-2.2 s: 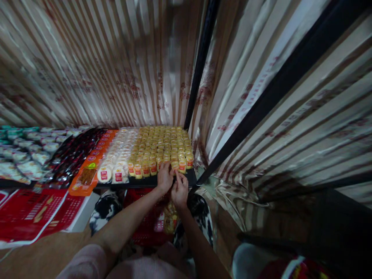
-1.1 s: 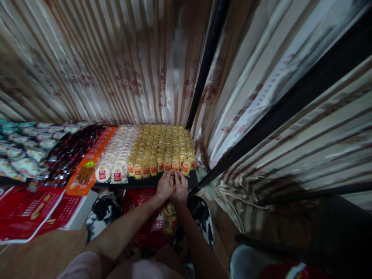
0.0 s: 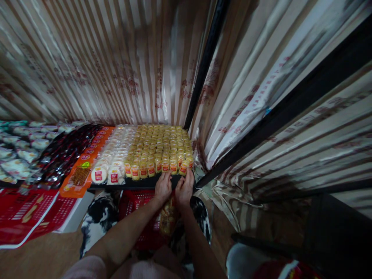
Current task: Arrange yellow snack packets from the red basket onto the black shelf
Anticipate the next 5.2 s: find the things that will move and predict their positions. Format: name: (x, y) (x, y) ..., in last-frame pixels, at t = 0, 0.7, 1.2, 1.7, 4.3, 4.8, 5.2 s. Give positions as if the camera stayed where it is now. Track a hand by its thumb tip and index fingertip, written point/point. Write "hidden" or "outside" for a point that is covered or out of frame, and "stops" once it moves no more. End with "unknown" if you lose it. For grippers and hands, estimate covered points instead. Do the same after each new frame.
right hand: (183, 179)/(187, 168) (183, 179)/(181, 168) stops

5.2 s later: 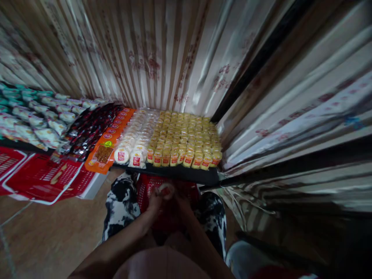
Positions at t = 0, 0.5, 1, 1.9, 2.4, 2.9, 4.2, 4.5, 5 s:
white round rice cracker packet: (166, 191) (164, 192) (151, 182) (122, 154) (122, 153) (123, 153) (124, 152) stops
right hand: (174, 192)/(172, 190) (171, 198)/(171, 193) (153, 183)/(154, 179) (134, 174)/(132, 170) (138, 168)/(134, 164) (138, 167)/(134, 163) (144, 180)/(140, 176) (145, 180)/(141, 176) (144, 172)/(141, 167)

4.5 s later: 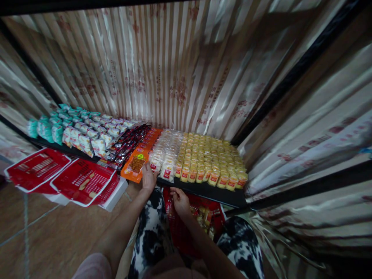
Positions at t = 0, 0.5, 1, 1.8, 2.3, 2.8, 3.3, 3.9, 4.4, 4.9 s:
yellow snack packet with red label: hidden hidden hidden hidden hidden hidden (197, 215) (206, 211) (215, 198) (210, 189)
left hand: (156, 172)/(151, 163) (157, 170)/(152, 161) (157, 170)/(150, 160) (180, 202)/(186, 200) (192, 240)/(191, 238) unknown
right hand: (174, 193)/(169, 189) (173, 186)/(169, 181) (172, 184)/(166, 174) (200, 215)/(196, 213) unknown

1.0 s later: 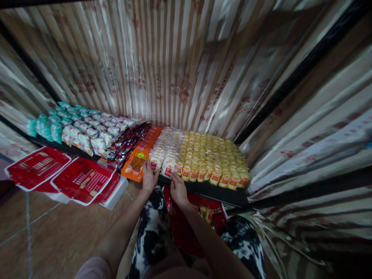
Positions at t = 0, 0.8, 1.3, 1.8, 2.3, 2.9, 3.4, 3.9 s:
yellow snack packet with red label: hidden hidden hidden hidden (198, 214) (207, 211) (217, 197) (212, 188)
left hand: (158, 169)/(150, 159) (181, 201)/(187, 199) (193, 238)/(192, 237) unknown
right hand: (173, 183)/(167, 173) (201, 214)/(196, 211) unknown

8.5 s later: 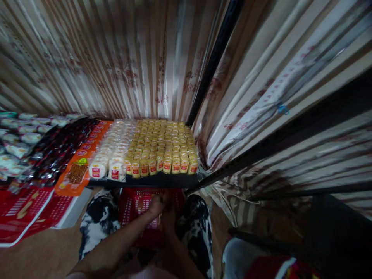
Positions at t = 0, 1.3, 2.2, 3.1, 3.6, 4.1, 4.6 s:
yellow snack packet with red label: (165, 198) (185, 169) stops
left hand: (167, 199)/(167, 199) (183, 175)/(184, 167) (182, 177)/(185, 176) (163, 204)/(167, 204) unknown
right hand: (165, 203)/(165, 200) (184, 188)/(187, 176) (181, 184)/(185, 175) (164, 207)/(162, 202) unknown

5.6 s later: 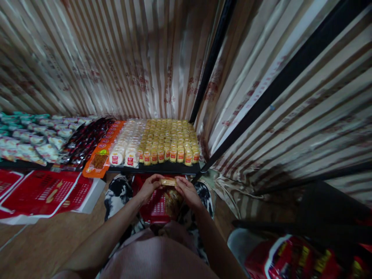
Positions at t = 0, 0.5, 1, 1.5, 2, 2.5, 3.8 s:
yellow snack packet with red label: (168, 182) (171, 181) (171, 177) (183, 170) (169, 163) (171, 159) (173, 158)
left hand: (164, 184)/(163, 179) (167, 182)/(168, 177) (171, 178)/(171, 174) (183, 172)/(182, 168) (170, 165)/(168, 161) (171, 162)/(169, 158) (171, 162)/(170, 157)
right hand: (177, 180)/(175, 179) (178, 177)/(178, 173) (179, 176)/(180, 167) (189, 179)/(187, 171) (179, 176)/(176, 164) (176, 174)/(173, 161) (176, 171)/(175, 159)

